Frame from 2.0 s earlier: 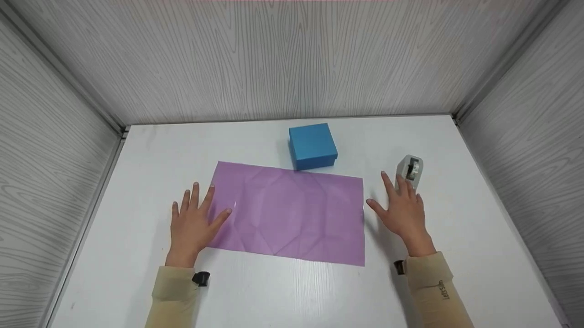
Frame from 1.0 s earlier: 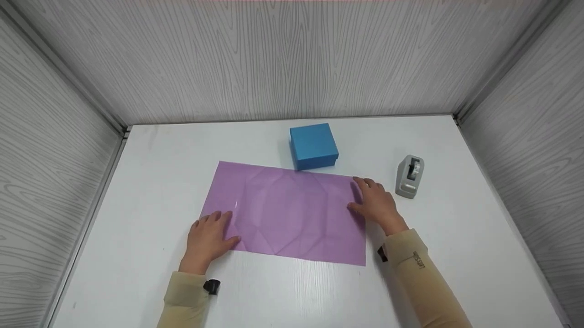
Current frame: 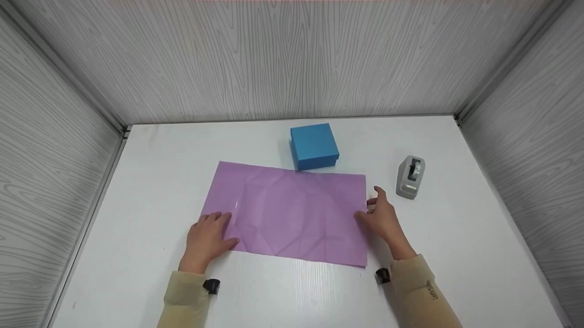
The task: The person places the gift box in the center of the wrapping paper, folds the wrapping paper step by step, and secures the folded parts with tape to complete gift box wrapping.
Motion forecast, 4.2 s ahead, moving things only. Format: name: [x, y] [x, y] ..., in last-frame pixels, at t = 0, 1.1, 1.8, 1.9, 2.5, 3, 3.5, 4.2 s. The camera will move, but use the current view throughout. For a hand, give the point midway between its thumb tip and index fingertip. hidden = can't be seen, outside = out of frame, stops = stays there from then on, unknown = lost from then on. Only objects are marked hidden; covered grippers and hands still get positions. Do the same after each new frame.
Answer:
purple wrapping paper sheet: [287, 213] [287, 215] [288, 216] [289, 217] [301, 219] [306, 221] stops
left hand: [230, 222] [207, 219] [206, 221] [204, 221] [214, 233] [222, 238] [226, 224] [233, 228]
right hand: [362, 195] [360, 211] [360, 211] [361, 211] [375, 204] [382, 205] [378, 206] [376, 208]

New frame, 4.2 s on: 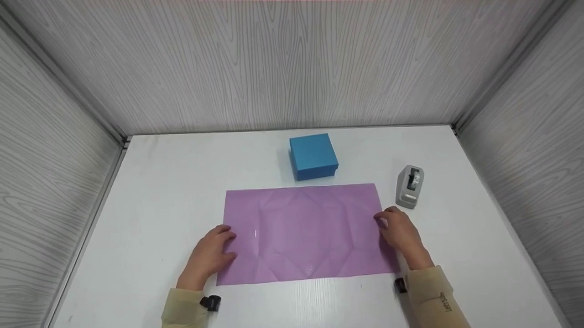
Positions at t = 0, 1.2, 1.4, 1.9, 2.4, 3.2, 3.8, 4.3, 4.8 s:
blue gift box: [313, 157] [313, 157] [313, 157] [313, 157] [311, 157] [305, 158] [304, 164] [307, 181] [304, 205]
left hand: [232, 239] [251, 183] [262, 174] [277, 170] [280, 167] [283, 162] [277, 168] [280, 186] [277, 209]
right hand: [375, 217] [341, 173] [336, 161] [333, 150] [327, 155] [321, 156] [322, 166] [325, 184] [322, 207]

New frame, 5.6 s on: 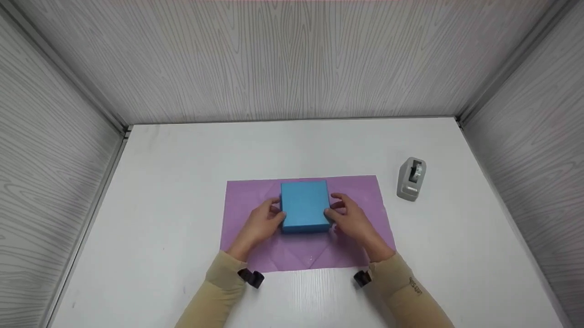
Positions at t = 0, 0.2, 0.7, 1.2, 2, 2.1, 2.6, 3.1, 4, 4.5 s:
left hand: [279, 202] [280, 196] [280, 203] [280, 206] [266, 223] [264, 228] [261, 225] [260, 215] [277, 193] [277, 194]
right hand: [324, 199] [323, 195] [323, 202] [323, 205] [344, 218] [347, 222] [345, 219] [342, 209] [321, 194] [321, 193]

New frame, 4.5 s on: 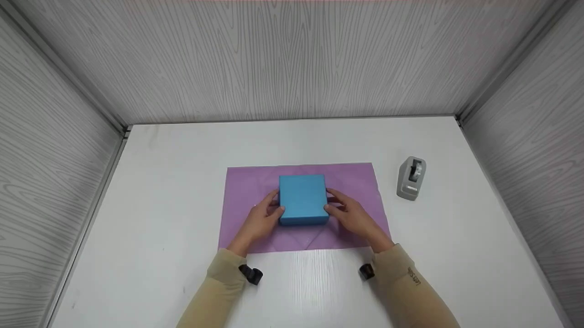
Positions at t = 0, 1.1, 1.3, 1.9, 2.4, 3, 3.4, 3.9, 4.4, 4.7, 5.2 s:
left hand: [277, 193] [278, 194] [278, 193] [256, 211] [250, 217] stops
right hand: [321, 193] [321, 193] [321, 193] [354, 200] [382, 218] [380, 221] [379, 215] [382, 210] [380, 209] [368, 209] [338, 209]

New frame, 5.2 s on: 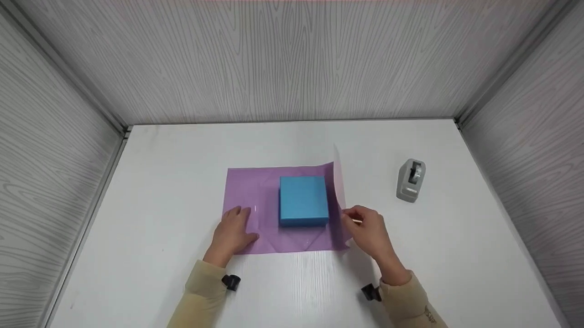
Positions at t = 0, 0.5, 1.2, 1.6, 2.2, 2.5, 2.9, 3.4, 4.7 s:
purple wrapping paper sheet: [300, 231] [295, 231] [307, 203] [297, 208] stops
left hand: [249, 216] [282, 195] [299, 195] [287, 195] [285, 197] [284, 197] [282, 190] stops
right hand: [339, 211] [320, 212] [310, 215] [317, 206] [316, 193] stops

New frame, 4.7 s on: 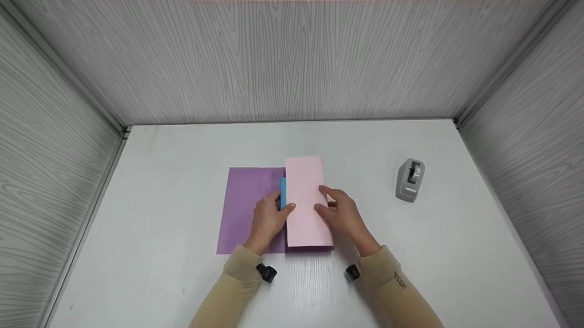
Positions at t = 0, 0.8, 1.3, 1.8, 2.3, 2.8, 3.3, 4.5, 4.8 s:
left hand: [285, 191] [285, 192] [257, 201] [223, 219] [227, 225] [228, 224] [228, 221] [224, 202] [230, 200]

